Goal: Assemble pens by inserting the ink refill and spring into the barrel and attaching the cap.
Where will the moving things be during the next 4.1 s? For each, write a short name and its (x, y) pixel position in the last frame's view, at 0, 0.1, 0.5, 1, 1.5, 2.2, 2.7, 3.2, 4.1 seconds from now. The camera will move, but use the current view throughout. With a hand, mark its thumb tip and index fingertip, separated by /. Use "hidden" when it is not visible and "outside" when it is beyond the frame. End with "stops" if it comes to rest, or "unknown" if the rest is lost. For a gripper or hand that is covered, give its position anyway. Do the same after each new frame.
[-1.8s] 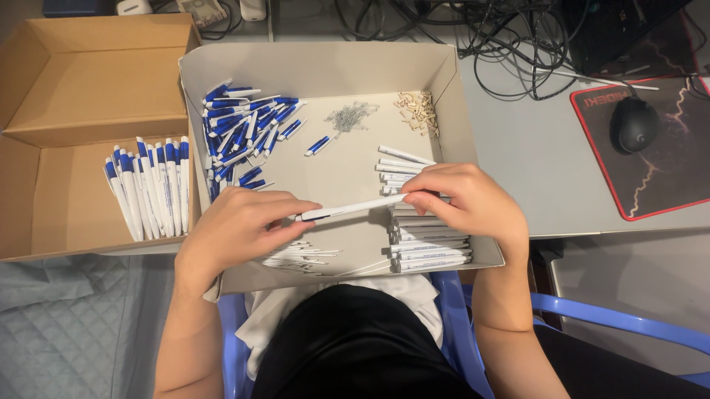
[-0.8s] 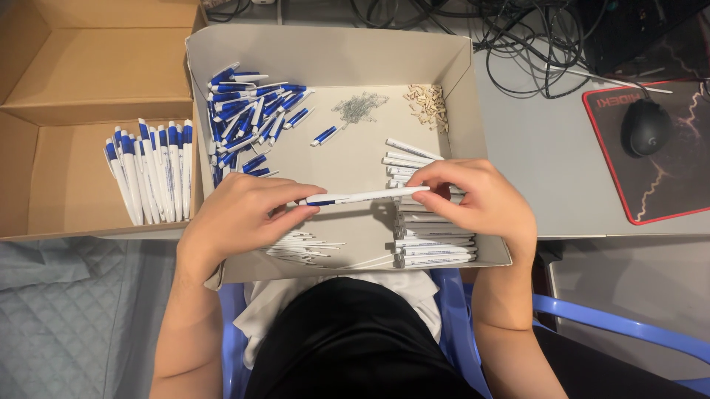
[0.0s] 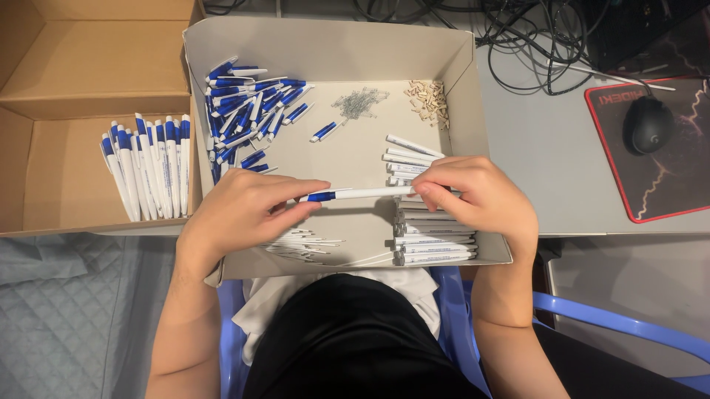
right hand: (418, 183)/(420, 205) (419, 184)/(409, 193) (415, 187)/(404, 193) (415, 196)/(402, 178) (416, 189)/(405, 191) (419, 186)/(411, 191) (423, 190)/(414, 179) (421, 185)/(409, 188) (420, 187)/(407, 173)

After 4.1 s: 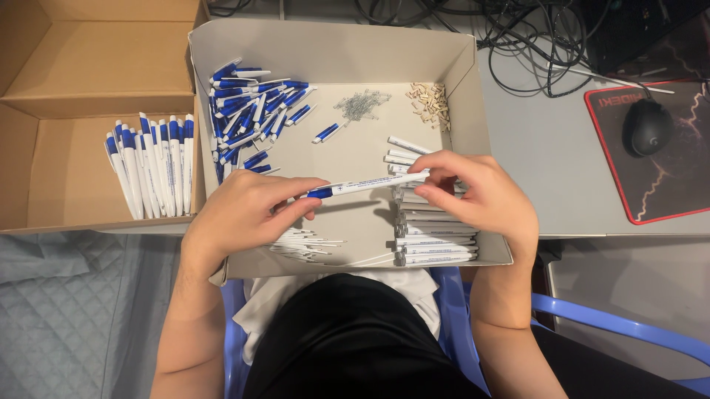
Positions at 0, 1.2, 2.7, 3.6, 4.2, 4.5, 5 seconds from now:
white pen with blue cap: (364, 185) (362, 196) (354, 192) (361, 194) (364, 194) (362, 198) (314, 167)
left hand: (313, 204)/(327, 189) (313, 203)/(320, 206) (305, 209)/(308, 195) (314, 208)/(328, 194) (317, 205)/(334, 194) (317, 209)/(332, 195) (275, 183)/(275, 160)
right hand: (421, 187)/(409, 174) (420, 186)/(416, 198) (419, 193)/(407, 176) (427, 181)/(421, 192) (422, 188)/(406, 187) (418, 189)/(409, 202) (438, 180)/(423, 178)

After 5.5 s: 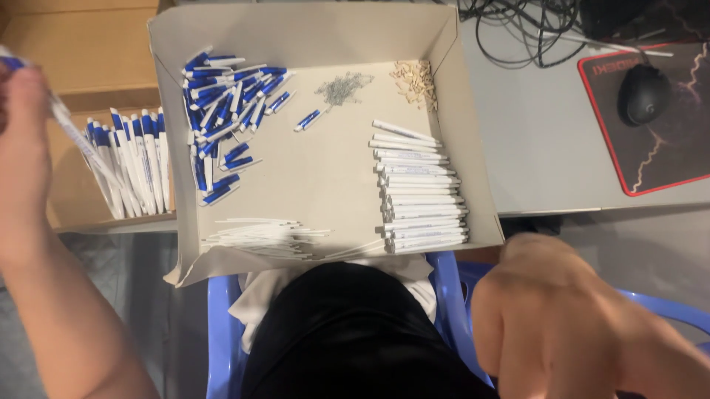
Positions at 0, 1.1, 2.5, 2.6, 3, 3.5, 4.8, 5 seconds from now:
thin white ink refill: hidden hidden hidden hidden hidden hidden (346, 155) (369, 144)
left hand: (30, 74)/(34, 76) (112, 113)/(124, 95) (248, 214)/(244, 214) (248, 214)/(244, 215) (253, 208)/(251, 209) (258, 213)/(255, 212) (339, 162)/(343, 155) (363, 139)/(361, 133)
right hand: (600, 391)/(649, 373) (404, 152)/(389, 158) (388, 157)/(384, 163) (387, 157)/(384, 164) (385, 158)/(383, 164) (384, 158)/(384, 165) (375, 170)/(382, 171) (373, 171)/(384, 169)

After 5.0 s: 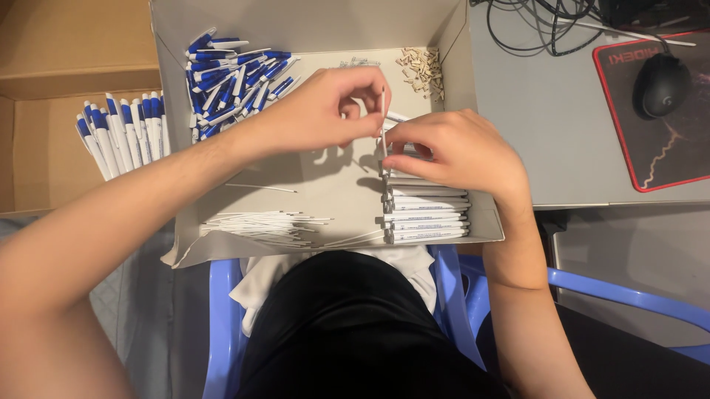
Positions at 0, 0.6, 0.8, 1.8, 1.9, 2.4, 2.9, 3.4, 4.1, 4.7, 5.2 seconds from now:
thin white ink refill: (384, 131) (408, 117) (396, 105) (378, 129) (377, 130) (373, 131) (369, 134) (363, 132) (364, 142) (367, 141) (340, 138)
small metal spring: hidden hidden hidden hidden hidden (329, 107) (333, 108) (333, 117) (353, 140) (368, 140) (351, 120)
left hand: (378, 125)/(377, 118) (323, 68)/(334, 65) (296, 67)/(308, 68) (298, 56)/(311, 50) (296, 56)/(312, 51) (321, 107)/(315, 107) (324, 109)/(319, 109) (327, 115)/(320, 119) (351, 141)/(328, 140) (368, 146)/(364, 145) (354, 133)/(346, 126)
right hand: (387, 159)/(398, 157) (399, 130)/(408, 145) (386, 120)/(392, 138) (378, 138)/(382, 149) (380, 139)/(380, 149) (378, 142)/(387, 153) (377, 146)/(381, 156) (379, 143)/(385, 154) (374, 149)/(376, 155) (375, 154)/(383, 159) (396, 126)/(391, 136)

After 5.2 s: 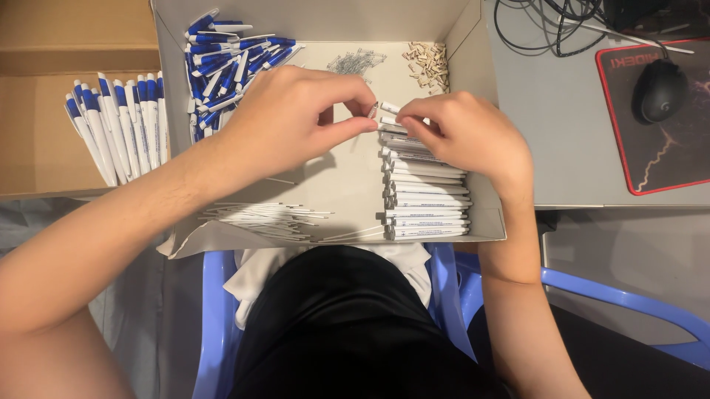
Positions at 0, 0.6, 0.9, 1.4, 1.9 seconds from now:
thin white ink refill: (359, 131) (322, 118) (314, 116) (310, 103) (309, 101)
small metal spring: (372, 113) (345, 115) (337, 114) (334, 105) (331, 102)
white pen barrel: (412, 114) (413, 114) (412, 113) (412, 101) (378, 103)
left hand: (373, 127)/(366, 119) (339, 120)/(329, 116) (329, 117)/(323, 116) (316, 106)/(318, 104) (315, 103)/(317, 103)
right hand: (411, 121)/(404, 131) (437, 121)/(417, 119) (439, 125)/(418, 124) (440, 124)/(428, 130) (409, 132)/(378, 116)

